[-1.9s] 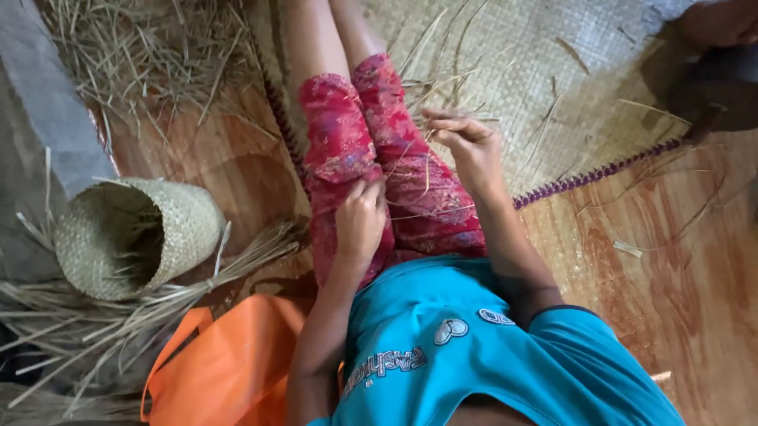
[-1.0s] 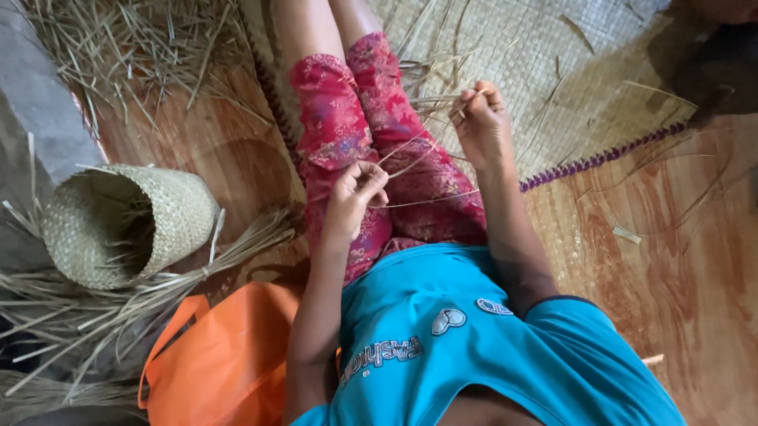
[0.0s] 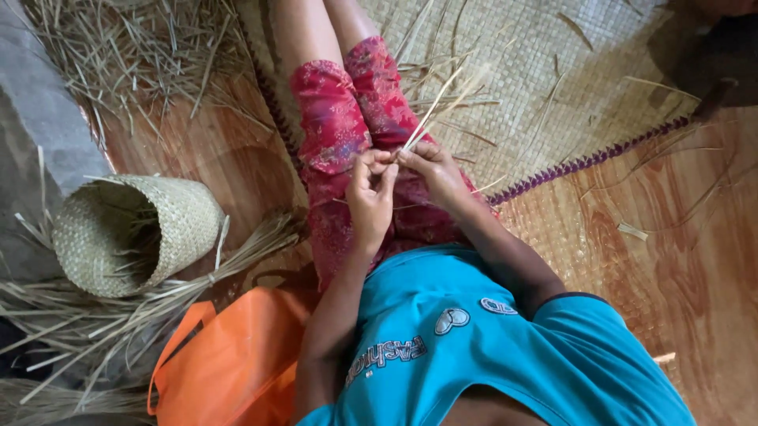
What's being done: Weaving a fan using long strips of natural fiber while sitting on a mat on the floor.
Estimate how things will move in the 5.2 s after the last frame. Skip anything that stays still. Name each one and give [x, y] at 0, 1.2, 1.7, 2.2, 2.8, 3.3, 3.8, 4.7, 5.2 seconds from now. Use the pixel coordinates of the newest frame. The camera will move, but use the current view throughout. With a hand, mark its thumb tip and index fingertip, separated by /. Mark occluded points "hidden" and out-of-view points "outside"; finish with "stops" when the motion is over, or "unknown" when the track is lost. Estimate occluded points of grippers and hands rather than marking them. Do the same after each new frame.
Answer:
short folded fiber strip: [435, 105] [453, 88] [452, 100] stops
long pale fiber strip: [480, 189] [480, 189] [480, 189] [493, 208] [458, 168] [325, 185] [309, 187] [315, 180] [323, 165]
right hand: [399, 153]/[399, 157] [493, 97]/[494, 99] [467, 104]/[472, 107] [484, 116]/[490, 102] [496, 177]/[491, 160] [440, 183]/[420, 179] [416, 170]/[413, 173] [430, 162]/[421, 165] [435, 185]/[427, 191]

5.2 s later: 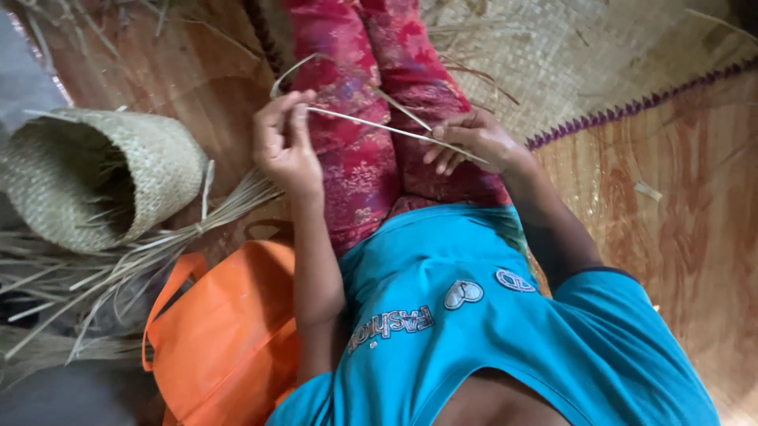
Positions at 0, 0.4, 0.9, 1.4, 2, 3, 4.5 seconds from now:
long pale fiber strip: [310, 109] [319, 106] [375, 125] [329, 143] [355, 147] [399, 149] [341, 16]
left hand: [304, 97]/[299, 90] [287, 101]/[283, 96] [317, 117]/[290, 92] [323, 134]/[317, 102] [343, 137]/[315, 101] [361, 155]/[342, 132] [290, 58]/[252, 57]
right hand: [440, 132]/[430, 139] [457, 132]/[450, 138] [508, 93]/[505, 89] [510, 79]/[502, 78] [536, 79]/[529, 61] [510, 62]/[508, 62] [454, 46]/[457, 46]

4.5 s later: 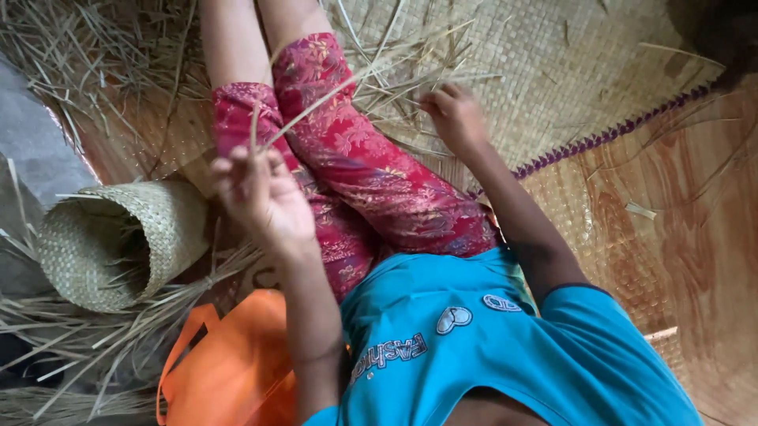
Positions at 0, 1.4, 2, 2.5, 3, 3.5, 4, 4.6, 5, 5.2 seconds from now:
long pale fiber strip: [288, 127] [324, 90] [373, 84] [401, 53] [415, 65] [402, 48] [395, 73] [398, 67] [395, 70] [392, 73]
left hand: [256, 160]/[224, 166] [288, 126]/[265, 125] [340, 102]/[319, 104] [383, 59]/[369, 58] [401, 72]/[407, 53] [371, 65]/[376, 57] [353, 72]/[354, 70] [360, 74]/[360, 71] [358, 76]/[356, 74] [353, 78]/[351, 78]
right hand: [421, 103]/[424, 103] [433, 74]/[436, 58] [449, 107]/[454, 107] [470, 113]/[471, 108] [450, 120]/[449, 118] [437, 122]/[444, 122] [443, 147]/[439, 144] [437, 154]/[445, 140] [489, 121]/[492, 120] [484, 112]/[487, 112]

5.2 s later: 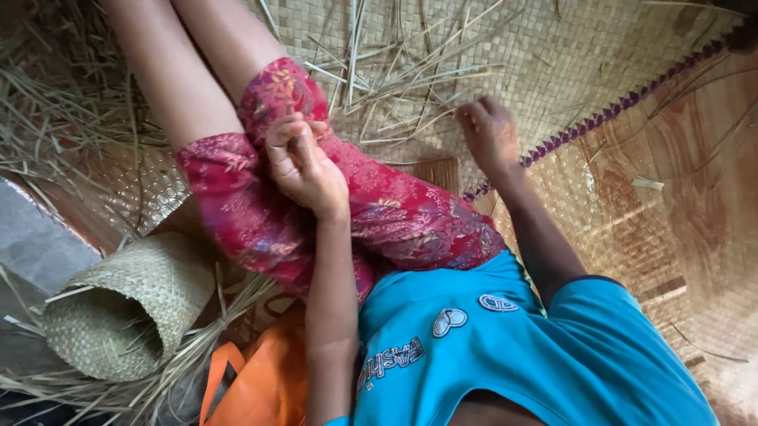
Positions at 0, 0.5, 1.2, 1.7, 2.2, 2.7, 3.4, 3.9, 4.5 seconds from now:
long pale fiber strip: [343, 112] [344, 122] [385, 135] [407, 145] [406, 153] [407, 159] [390, 265] [405, 347] [362, 254]
left hand: [302, 126]/[299, 128] [307, 144]/[303, 142] [374, 146]/[374, 143] [391, 165]/[387, 164] [395, 169]/[391, 166] [395, 174]/[392, 172] [385, 271]/[385, 264] [404, 348]/[399, 343] [345, 321]/[346, 316]
right hand: [456, 111]/[459, 111] [381, 117]/[385, 114] [382, 146]/[386, 141] [400, 39]/[404, 34] [449, 26]/[450, 27] [434, 88]/[439, 79] [398, 273]/[392, 260] [399, 361]/[395, 342] [377, 189]/[391, 182]

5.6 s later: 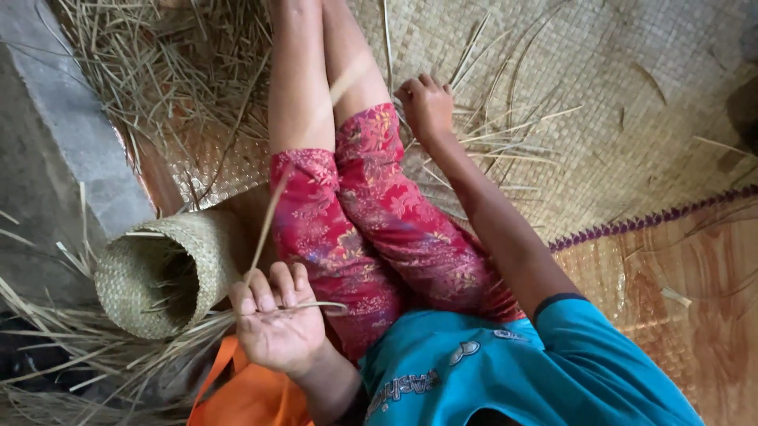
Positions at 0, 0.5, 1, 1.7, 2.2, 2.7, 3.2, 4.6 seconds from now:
long pale fiber strip: [270, 215] [289, 209] [288, 255] [240, 367] [366, 266] [379, 252] [376, 252] [402, 254]
long pale fiber strip: [468, 53] [468, 53] [457, 64] [671, 284] [547, 205] [522, 200] [530, 258] [415, 213]
left hand: [247, 317]/[253, 316] [266, 296]/[267, 292] [304, 329]/[297, 323] [313, 419]/[308, 413] [378, 313]/[376, 304] [395, 294]/[395, 287] [396, 295]/[395, 290] [380, 341]/[383, 342]
right hand: [398, 95]/[405, 93] [395, 96]/[400, 98] [407, 86]/[405, 94] [506, 257]/[529, 260] [413, 269]/[416, 258] [401, 262]/[404, 252] [397, 266]/[400, 254] [428, 158]/[427, 158]

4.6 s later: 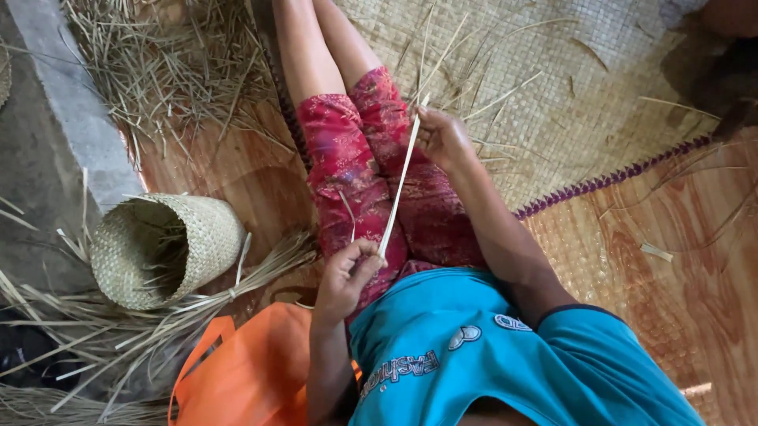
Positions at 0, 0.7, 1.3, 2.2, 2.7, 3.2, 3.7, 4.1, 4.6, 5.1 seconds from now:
long pale fiber strip: [399, 189] [355, 150] [289, 180] [363, 190] [373, 194] [375, 194] [370, 207] [367, 208] [350, 208] [354, 207]
long pale fiber strip: [412, 142] [352, 128] [265, 170] [381, 154] [395, 155] [390, 156] [386, 191] [389, 200] [375, 212] [377, 202]
left hand: [380, 260]/[383, 262] [360, 171]/[350, 162] [275, 184]/[277, 176] [377, 183]/[377, 180] [390, 186]/[392, 183] [390, 186]/[390, 184] [382, 184]/[385, 184] [386, 187]/[388, 185] [374, 191]/[379, 188] [377, 190]/[381, 190]
right hand: [422, 109]/[421, 110] [372, 184]/[369, 176] [412, 160]/[413, 158] [403, 172]/[401, 173] [392, 173]/[397, 171] [390, 173]/[395, 170] [392, 198]/[388, 196] [387, 202]/[390, 190] [410, 178]/[408, 161] [434, 140]/[437, 133]

